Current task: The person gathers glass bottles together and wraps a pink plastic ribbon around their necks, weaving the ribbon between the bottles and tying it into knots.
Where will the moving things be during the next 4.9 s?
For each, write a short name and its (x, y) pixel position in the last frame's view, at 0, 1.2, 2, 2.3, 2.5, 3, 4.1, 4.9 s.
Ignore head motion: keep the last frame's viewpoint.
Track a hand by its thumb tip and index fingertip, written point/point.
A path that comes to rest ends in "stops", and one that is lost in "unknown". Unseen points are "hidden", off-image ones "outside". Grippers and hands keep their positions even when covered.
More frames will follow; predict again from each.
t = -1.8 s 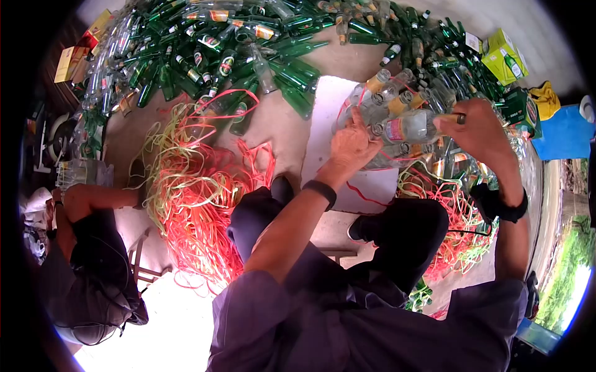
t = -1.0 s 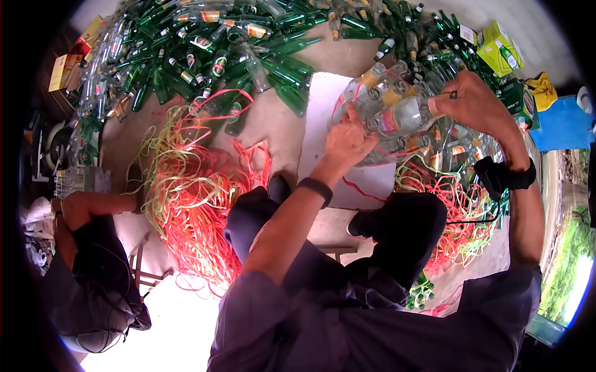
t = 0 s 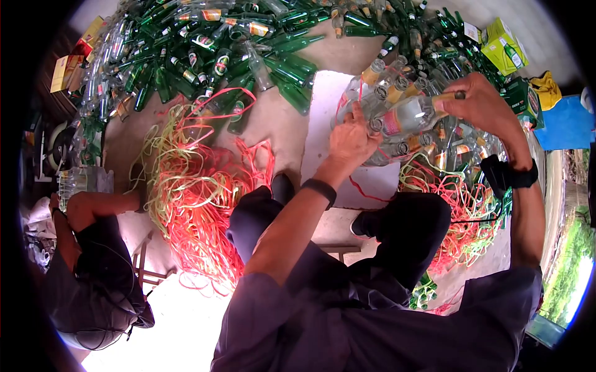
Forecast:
clear glass bottle with pink and yellow label: (414, 113) (403, 108) (402, 110) (402, 110) (403, 109) (402, 115) (399, 113) hidden
right hand: (440, 103)/(457, 107) (412, 90)/(433, 86) (413, 89)/(435, 90) (413, 89)/(432, 87) (412, 90)/(429, 86) (411, 99)/(426, 89) (407, 90)/(411, 72) (384, 110)/(390, 85)

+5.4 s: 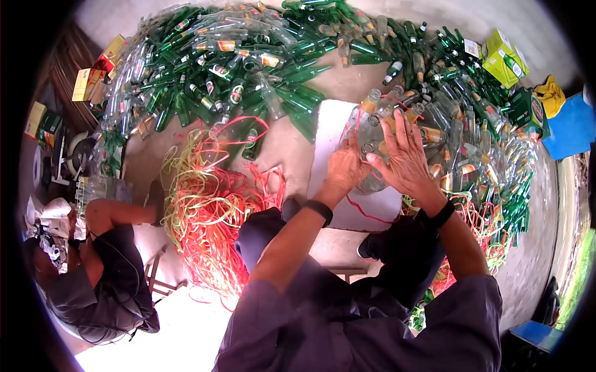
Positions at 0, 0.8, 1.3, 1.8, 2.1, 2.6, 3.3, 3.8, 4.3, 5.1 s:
pink plastic ribbon: (357, 130) (354, 148) (356, 173) (369, 179) (369, 177) (375, 179) (390, 184) (384, 184) (383, 183) (402, 169)
left hand: (371, 155)/(348, 126) (368, 165)/(345, 146) (354, 182)/(359, 182) (363, 192)/(367, 190) (369, 197)/(372, 196) (396, 147)/(387, 137) (416, 132)/(396, 135) (416, 131)/(400, 132) (415, 127)/(394, 131) (403, 135)/(390, 135)
right hand: (370, 156)/(385, 118) (373, 154)/(388, 119) (378, 154)/(392, 124) (389, 184)/(391, 172) (376, 181)/(369, 182) (377, 174)/(371, 174) (367, 182)/(361, 188) (373, 185)/(369, 194) (381, 185)/(377, 193) (409, 166)/(408, 173)

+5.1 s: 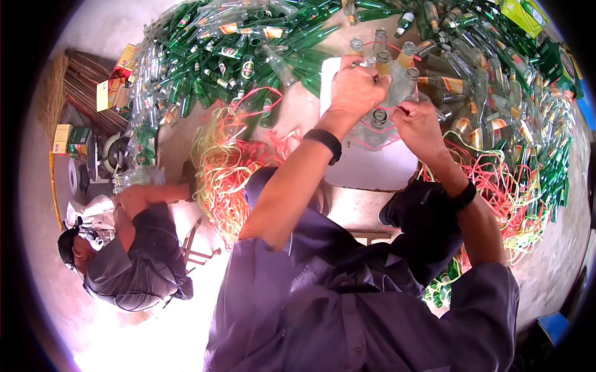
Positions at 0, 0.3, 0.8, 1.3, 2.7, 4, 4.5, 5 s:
left hand: (387, 77)/(376, 80) (388, 77)/(376, 81) (388, 78)/(375, 80) (389, 79)/(374, 80) (378, 77)/(380, 66) (392, 109)/(418, 91) (379, 91)/(393, 78) (377, 63)/(378, 63)
right hand: (396, 111)/(398, 119) (401, 119)/(405, 129) (398, 123)/(402, 130) (400, 120)/(398, 127) (387, 120)/(390, 130) (386, 113)/(387, 129) (393, 127)/(402, 145) (399, 118)/(396, 128)

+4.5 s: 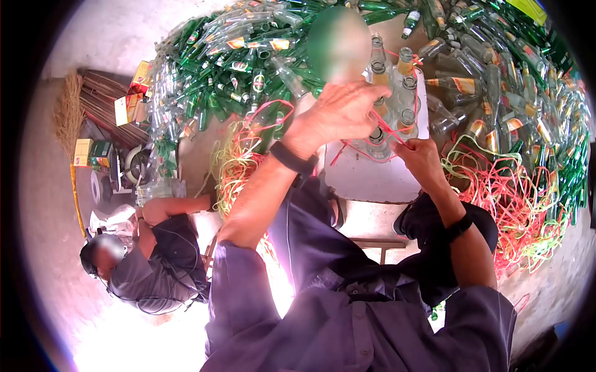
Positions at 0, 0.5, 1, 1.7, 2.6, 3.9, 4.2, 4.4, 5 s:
pink plastic ribbon: (388, 130) (387, 126) (385, 133) (392, 148) (401, 155) (399, 137) (416, 103) (417, 104) (416, 112)
left hand: (371, 110)/(386, 93) (370, 77)/(372, 77) (361, 84)/(364, 87) (384, 142)/(392, 103) (386, 136)/(389, 104) (380, 134)/(384, 107) (381, 133)/(385, 103) (383, 134)/(387, 104) (404, 102)/(406, 100)
right hand: (394, 142)/(404, 160) (397, 134)/(395, 144) (397, 153)/(398, 165) (398, 166)/(402, 177) (409, 173)/(418, 185) (423, 141)/(435, 147) (425, 98)/(432, 104) (422, 101)/(422, 108) (417, 109)/(425, 114)

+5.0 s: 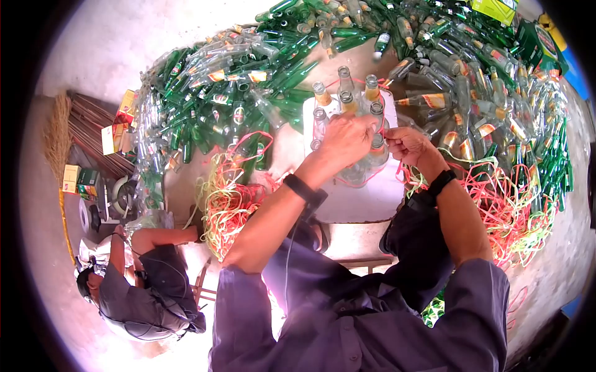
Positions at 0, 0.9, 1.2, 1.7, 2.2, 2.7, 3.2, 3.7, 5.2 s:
pink plastic ribbon: (383, 134) (382, 136) (381, 136) (372, 131) (366, 131) (368, 132) (385, 135) (388, 139) (388, 127)
left hand: (369, 126)/(372, 124) (362, 132)/(377, 129) (360, 131)/(375, 125) (359, 128)/(364, 119) (332, 121)/(333, 117) (332, 121)/(338, 118) (377, 145)/(371, 121) (378, 146)/(368, 125) (374, 146)/(361, 126)
right hand: (385, 131)/(392, 134) (377, 134)/(388, 142) (376, 134)/(393, 143) (383, 134)/(383, 138) (382, 134)/(379, 135) (389, 133)/(389, 141) (390, 137)/(393, 147) (402, 141)/(405, 152) (407, 118)/(419, 124)

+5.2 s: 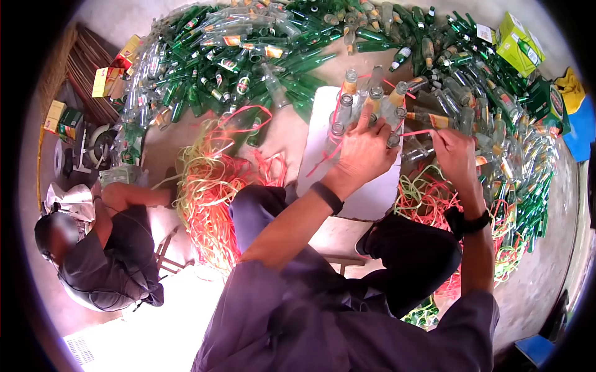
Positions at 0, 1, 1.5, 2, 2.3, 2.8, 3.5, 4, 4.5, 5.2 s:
pink plastic ribbon: (413, 133) (407, 116) (405, 113) (402, 112) (400, 114) (402, 112) (404, 107) (391, 106) (389, 102) (394, 114)
left hand: (395, 147)/(388, 125) (394, 147)/(391, 121) (403, 139)/(394, 120) (403, 114)/(398, 114) (402, 115)/(394, 111) (401, 114)/(397, 111) (390, 108)/(391, 102) (374, 96)/(374, 92) (366, 78)/(368, 78) (402, 140)/(397, 101)
right hand: (433, 130)/(442, 139) (406, 112)/(407, 118) (399, 111)/(396, 117) (395, 111)/(403, 121) (394, 116)/(401, 123) (395, 111)/(403, 123) (401, 108)/(403, 118) (403, 111)/(399, 116) (404, 112)/(399, 114) (408, 114)/(415, 125)

